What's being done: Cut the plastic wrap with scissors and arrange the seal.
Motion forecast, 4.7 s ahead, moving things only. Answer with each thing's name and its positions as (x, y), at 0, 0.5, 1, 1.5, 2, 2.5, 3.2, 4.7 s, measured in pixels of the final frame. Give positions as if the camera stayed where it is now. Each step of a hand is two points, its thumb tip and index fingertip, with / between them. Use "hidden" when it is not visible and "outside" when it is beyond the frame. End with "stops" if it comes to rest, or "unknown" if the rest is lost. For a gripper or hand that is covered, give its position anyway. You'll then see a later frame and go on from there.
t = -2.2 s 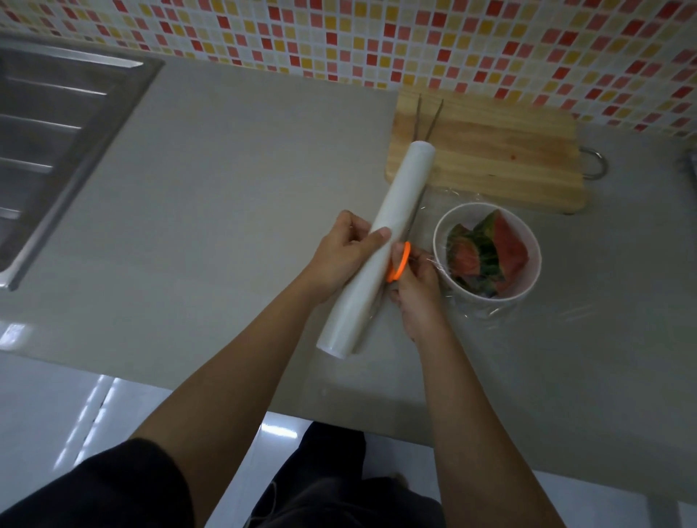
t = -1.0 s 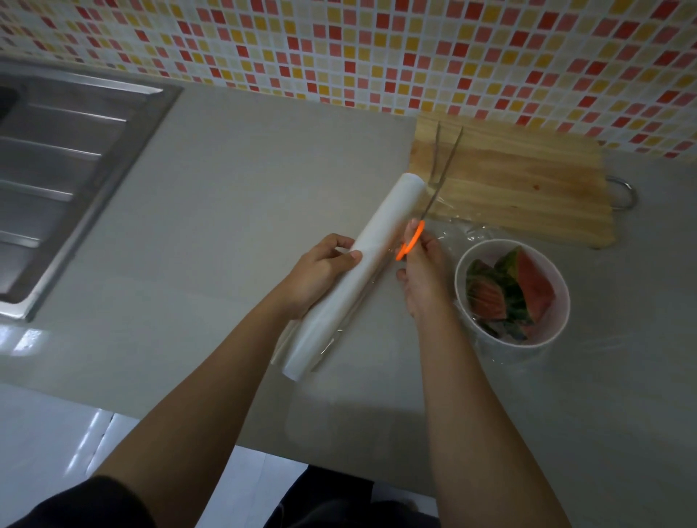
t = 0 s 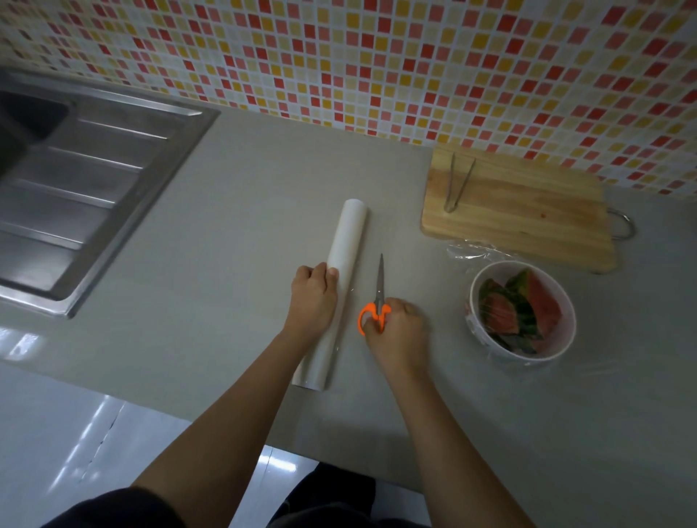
white bowl of watermelon: (523, 311) (523, 311) (520, 318) (510, 333) (515, 333) (516, 329) (516, 326) (510, 328)
clear plastic wrap sheet: (516, 305) (516, 305) (523, 314) (512, 331) (517, 331) (518, 327) (518, 324) (512, 326)
left hand: (327, 269)/(330, 280) (328, 248)/(317, 237) (448, 284)/(473, 310) (471, 283)/(481, 294) (475, 284)/(483, 303) (445, 259)/(471, 295) (471, 254)/(469, 274) (467, 273)/(482, 271)
right hand: (374, 310)/(385, 310) (503, 250)/(514, 246) (598, 287)/(542, 308) (557, 291)/(544, 310) (549, 279)/(531, 295) (577, 268)/(537, 291) (567, 268)/(550, 277) (548, 280)/(528, 289)

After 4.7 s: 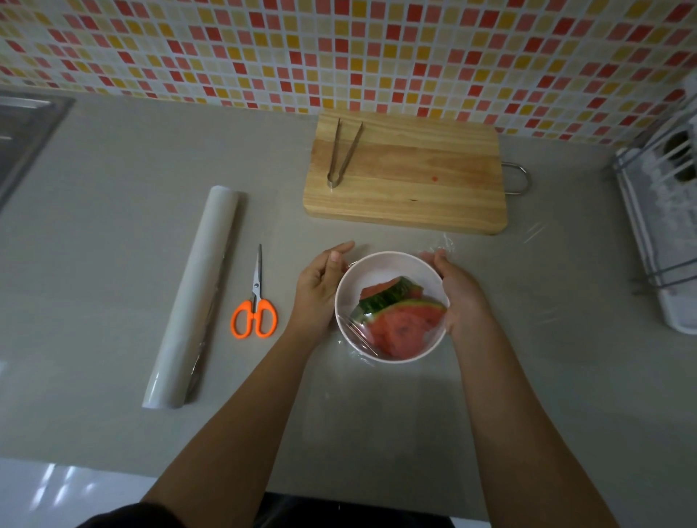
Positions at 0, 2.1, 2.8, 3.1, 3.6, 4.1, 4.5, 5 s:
left hand: (338, 254)/(356, 250) (357, 246)/(388, 256) (355, 247)/(388, 258) (354, 248)/(382, 259) (372, 232)/(398, 233) (385, 230)/(397, 252) (339, 257)/(349, 243) (347, 278)/(358, 269)
right hand: (436, 249)/(412, 261) (508, 286)/(496, 285) (462, 258)/(412, 252) (471, 253)/(408, 262) (479, 258)/(436, 241) (467, 247)/(405, 263) (478, 264)/(440, 252) (474, 266)/(422, 293)

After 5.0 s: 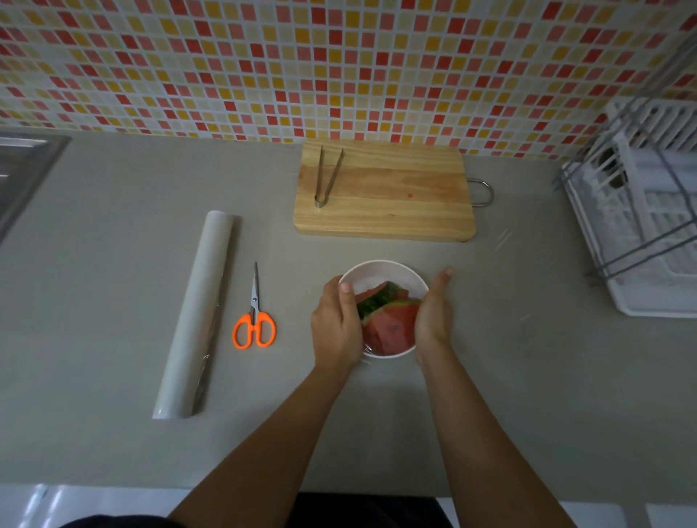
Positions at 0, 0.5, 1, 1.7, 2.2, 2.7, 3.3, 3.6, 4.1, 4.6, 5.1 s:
white bowl of watermelon: (384, 309) (380, 308) (380, 310) (396, 320) (387, 321) stops
clear plastic wrap sheet: (384, 307) (380, 306) (380, 308) (396, 318) (387, 319) stops
left hand: (339, 285)/(348, 278) (333, 280)/(345, 282) (339, 276)/(343, 274) (325, 275)/(356, 291) (335, 266)/(368, 270) (336, 272)/(363, 273) (355, 258)/(374, 260) (350, 270)/(370, 267) (357, 266)/(373, 269) (351, 256)/(373, 268) (340, 255)/(369, 296)
right hand: (449, 268)/(407, 296) (443, 268)/(407, 300) (422, 260)/(422, 300) (440, 275)/(423, 301) (439, 275)/(421, 271) (444, 275)/(415, 277) (445, 274)/(416, 274) (445, 273)/(417, 272) (442, 271)/(415, 272) (446, 271)/(415, 272) (451, 271)/(414, 281)

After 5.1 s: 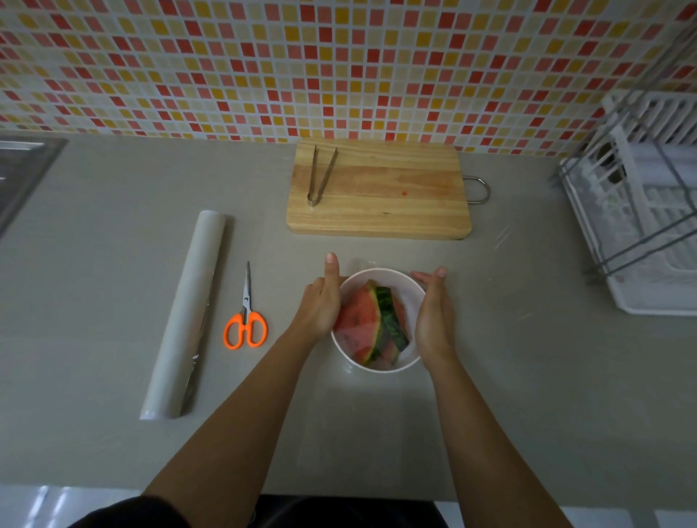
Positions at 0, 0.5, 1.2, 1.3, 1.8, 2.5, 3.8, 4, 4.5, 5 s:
left hand: (330, 252)/(362, 295) (289, 252)/(324, 263) (377, 247)/(380, 289) (375, 249)/(377, 282) (378, 277)/(382, 259) (362, 250)/(390, 268) (295, 251)/(340, 276) (304, 268)/(334, 265) (324, 273)/(354, 288) (325, 274)/(347, 300)
right hand: (443, 269)/(406, 279) (459, 274)/(415, 278) (445, 272)/(395, 283) (445, 272)/(394, 282) (445, 269)/(391, 280) (441, 280)/(405, 293) (448, 281)/(404, 294) (460, 280)/(422, 271) (435, 266)/(388, 278) (420, 262)/(397, 299)

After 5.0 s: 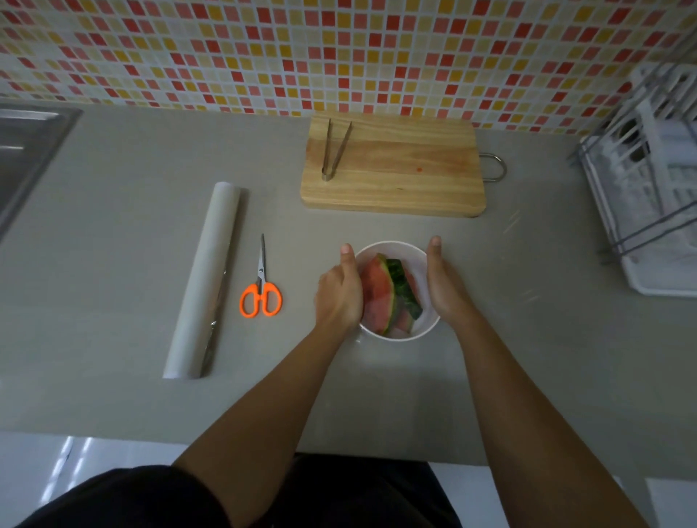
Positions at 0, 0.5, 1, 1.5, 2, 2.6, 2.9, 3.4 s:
white bowl of watermelon: (396, 291) (390, 291) (393, 289) (384, 287) (378, 283) (377, 275) (380, 249) (381, 251)
clear plastic wrap sheet: (396, 288) (390, 289) (393, 287) (384, 285) (378, 281) (377, 272) (380, 246) (382, 249)
left hand: (340, 244)/(359, 273) (367, 288)/(342, 262) (329, 285)/(337, 288) (308, 247)/(352, 261) (310, 274)/(347, 275) (305, 247)/(345, 265) (316, 217)/(356, 250) (322, 203)/(336, 242)
right hand: (435, 235)/(409, 273) (426, 261)/(415, 241) (464, 257)/(431, 262) (469, 259)/(416, 283) (432, 278)/(416, 289) (422, 278)/(414, 258) (422, 257)/(416, 239) (441, 242)/(446, 229)

